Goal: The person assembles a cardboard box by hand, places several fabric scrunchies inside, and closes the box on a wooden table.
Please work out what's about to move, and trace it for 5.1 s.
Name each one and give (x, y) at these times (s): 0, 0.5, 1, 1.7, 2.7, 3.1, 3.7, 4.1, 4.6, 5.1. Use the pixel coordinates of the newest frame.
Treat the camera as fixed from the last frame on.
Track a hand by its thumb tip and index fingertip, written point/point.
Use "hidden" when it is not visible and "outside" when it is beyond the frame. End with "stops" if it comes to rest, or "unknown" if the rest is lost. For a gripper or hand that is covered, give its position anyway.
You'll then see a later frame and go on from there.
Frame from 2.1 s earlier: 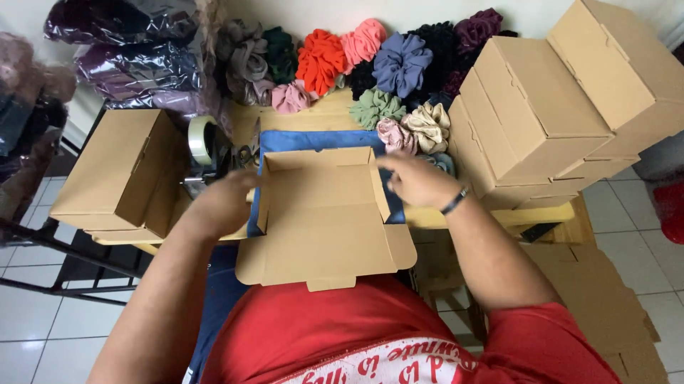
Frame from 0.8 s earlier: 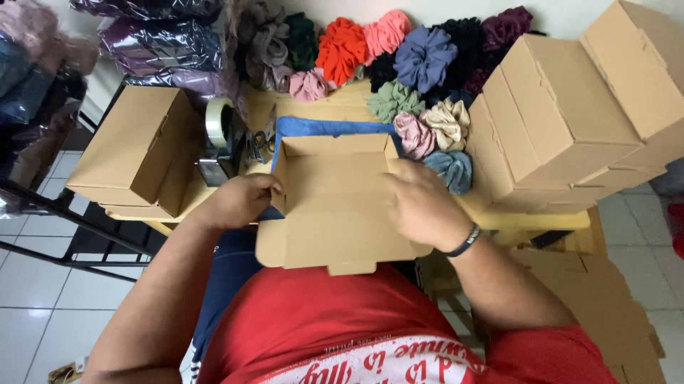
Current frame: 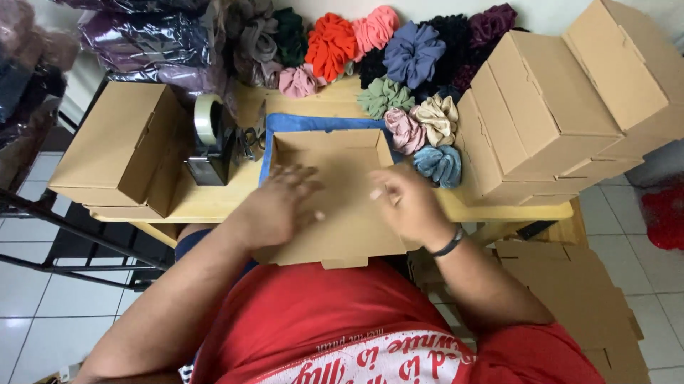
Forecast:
brown cardboard mailer box: (331, 192) (330, 187) (334, 194) (332, 193) (335, 191) (335, 192) (334, 194) (327, 115) (319, 114) (311, 125)
left hand: (316, 216)/(323, 188) (373, 241)/(375, 211) (298, 204)/(324, 189) (279, 199)/(277, 190) (300, 191)/(278, 127) (300, 176)/(277, 128) (296, 143)/(297, 130) (252, 122)/(244, 114) (232, 116)/(236, 106) (319, 192)/(284, 171)
right hand: (374, 198)/(366, 176) (380, 196)/(389, 202) (390, 189)/(389, 173) (375, 184)/(388, 172) (368, 182)/(378, 118) (375, 166)/(382, 117) (410, 234)/(427, 248) (406, 241)/(388, 213) (418, 180)/(427, 152) (373, 189)/(373, 163)

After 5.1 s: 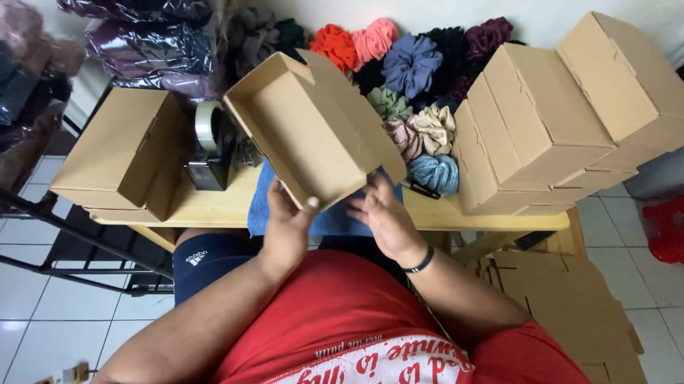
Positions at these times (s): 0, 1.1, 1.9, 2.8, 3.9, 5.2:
brown cardboard mailer box: (310, 130) (325, 163) stops
light blue satin scrunchie: (434, 174) (431, 154) (302, 174) (289, 163) hidden (292, 164)
dusty pink satin scrunchie: (403, 138) (403, 138) (401, 115) (318, 178) (320, 166) (323, 167)
cream satin scrunchie: (434, 128) (434, 128) (434, 128) (343, 180) (346, 155) (359, 160)
left hand: (315, 196)/(281, 174) (274, 171)/(264, 146) (304, 183)/(306, 149) (305, 190)/(312, 170) (314, 182)/(316, 156) (277, 153)/(279, 139)
right hand: (368, 194)/(370, 168) (433, 163)/(430, 142) (406, 127)/(405, 115) (363, 179)/(358, 172) (348, 162)/(345, 138) (384, 154)/(389, 147)

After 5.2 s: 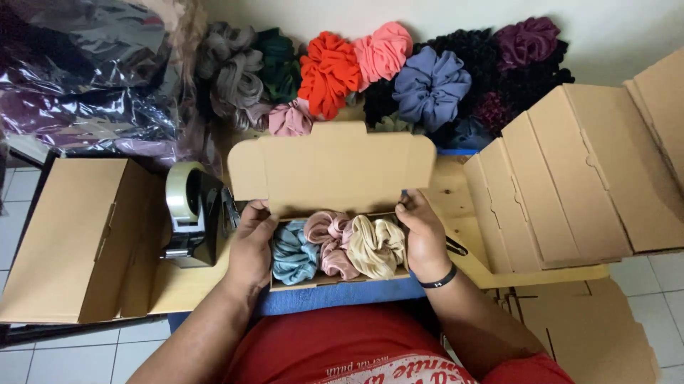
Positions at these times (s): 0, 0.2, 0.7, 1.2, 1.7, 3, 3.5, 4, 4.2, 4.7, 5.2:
brown cardboard mailer box: (335, 213) (336, 232) (334, 228) (337, 238) (333, 237) (338, 243) (335, 246) (337, 248) (337, 247) (339, 251) (343, 265)
left hand: (273, 217)/(274, 199) (266, 215)/(265, 194) (277, 230)/(269, 195) (284, 219)/(282, 202) (216, 228)/(259, 192) (288, 241)/(295, 230) (332, 286)/(334, 247) (334, 280)/(348, 256) (333, 280)/(349, 256) (334, 286)/(351, 258) (309, 292)/(295, 251)
right hand: (399, 209)/(404, 195) (414, 206)/(406, 206) (411, 220)/(410, 207) (427, 217)/(417, 200) (425, 233)/(408, 204) (396, 229)/(386, 217) (363, 277)/(369, 232) (366, 269)/(362, 236) (366, 275)/(353, 239) (368, 285)/(355, 247) (397, 278)/(419, 237)

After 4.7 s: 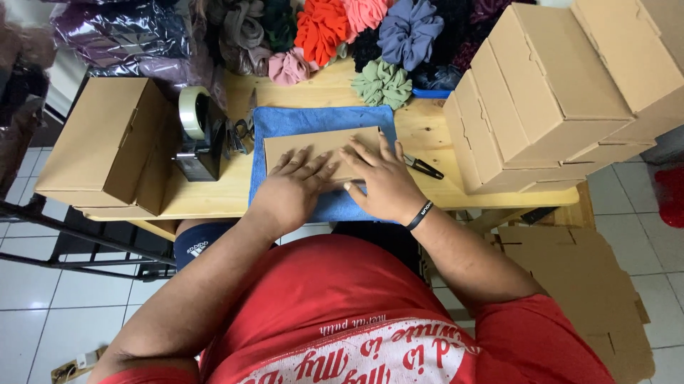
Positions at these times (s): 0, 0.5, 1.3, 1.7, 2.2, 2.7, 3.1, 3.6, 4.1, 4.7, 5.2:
brown cardboard mailer box: (325, 158) (326, 157) (323, 127) (327, 171) (324, 171) (323, 167) (354, 161) (334, 176) (329, 177) (321, 206) (662, 48)
left hand: (321, 190)/(336, 166) (297, 183)/(284, 139) (205, 122)/(206, 118) (316, 208)/(292, 166) (296, 212)/(293, 154) (291, 209)/(286, 154) (287, 202)/(267, 128) (298, 184)/(272, 130) (289, 198)/(254, 140) (279, 221)/(250, 179) (269, 213)/(268, 183)
right hand: (350, 185)/(339, 153) (373, 172)/(389, 125) (452, 99)/(440, 87) (370, 162)/(376, 132) (355, 168)/(365, 121) (362, 185)/(364, 134) (411, 191)/(423, 129) (428, 159)/(379, 180) (392, 204)/(389, 161) (386, 233)/(396, 182) outside

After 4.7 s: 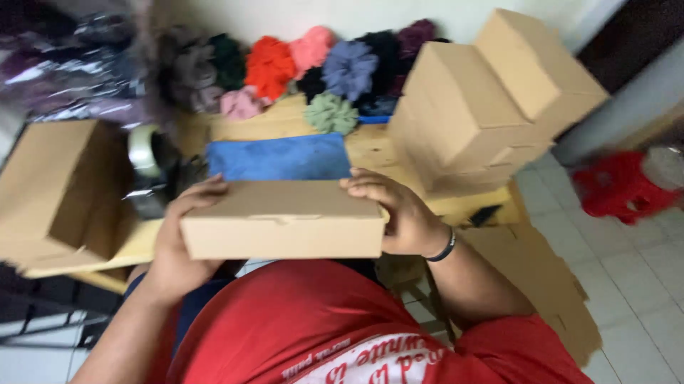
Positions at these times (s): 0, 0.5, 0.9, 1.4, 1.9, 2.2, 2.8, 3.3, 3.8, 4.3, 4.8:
brown cardboard mailer box: (286, 219) (529, 70) (499, 69) (502, 62) (500, 67) (498, 75) (484, 73) stops
black thread snips: (379, 182) (379, 182) (379, 182) (379, 182) (379, 182) (379, 182) (379, 182) (371, 173) (334, 168) (317, 156) (296, 144)
left hand: (246, 240)/(215, 201) (235, 235)/(232, 206) (244, 248)/(249, 225) (239, 247)/(244, 226) (241, 245)/(244, 225) (237, 247)/(240, 224) (248, 241)/(242, 216) (243, 235)/(239, 216) (242, 236)/(237, 217) (234, 226)/(235, 213) (245, 213)/(249, 190)
right hand: (349, 237)/(352, 189) (563, 140)/(573, 98) (490, 138)/(531, 87) (529, 110)/(570, 59) (495, 40)/(515, 24) (500, 45)/(519, 26) (377, 193)/(369, 173) (377, 175)/(376, 161) (327, 168)/(322, 148) (311, 167)/(309, 165) (287, 144)/(297, 148)

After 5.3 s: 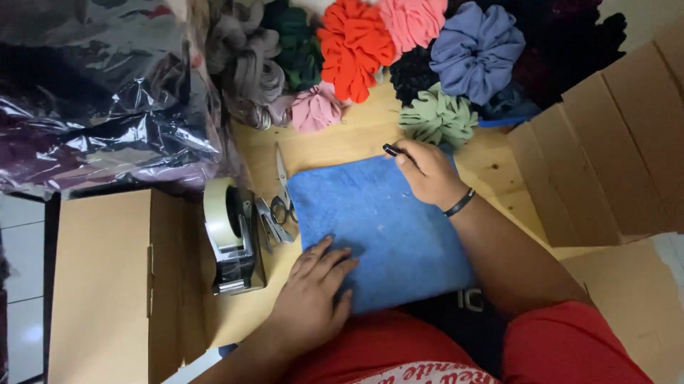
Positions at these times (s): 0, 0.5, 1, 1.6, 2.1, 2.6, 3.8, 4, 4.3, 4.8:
black thread snips: (398, 153) (399, 152) (399, 154) (412, 146) (410, 144) (449, 121) (400, 161) (400, 162) (400, 163) (406, 166)
gray satin scrunchie: (252, 64) (252, 64) (243, 41) (414, 219) stops
taupe satin scrunchie: (262, 109) (262, 109) (262, 109) (262, 109) (258, 88) (411, 162) (397, 181) stops
bright orange-red scrunchie: (354, 48) (354, 48) (354, 48) (354, 48) (354, 48) (354, 48) outside outside (304, 9) (364, 62)
light pink matte scrunchie: (315, 109) (315, 109) (315, 109) (315, 109) (315, 109) (315, 109) (308, 78) (290, 65) (299, 78) (337, 124)
left hand: (350, 291)/(356, 259) (362, 274)/(362, 248) (275, 96)/(262, 81) (376, 175)/(371, 151) (313, 110)/(246, 73) (380, 153)/(365, 126) (300, 40)/(293, 20) (283, 30)/outside (284, 38)/(263, 8) (450, 107)/(504, 63)
right hand: (397, 154)/(386, 156) (396, 155)/(394, 158) (399, 155)/(394, 159) (400, 152)/(398, 140) (399, 154)/(395, 143) (436, 129)/(429, 117) (397, 170)/(386, 155) (397, 170)/(386, 156) (398, 171)/(386, 157) (402, 168)/(392, 156)

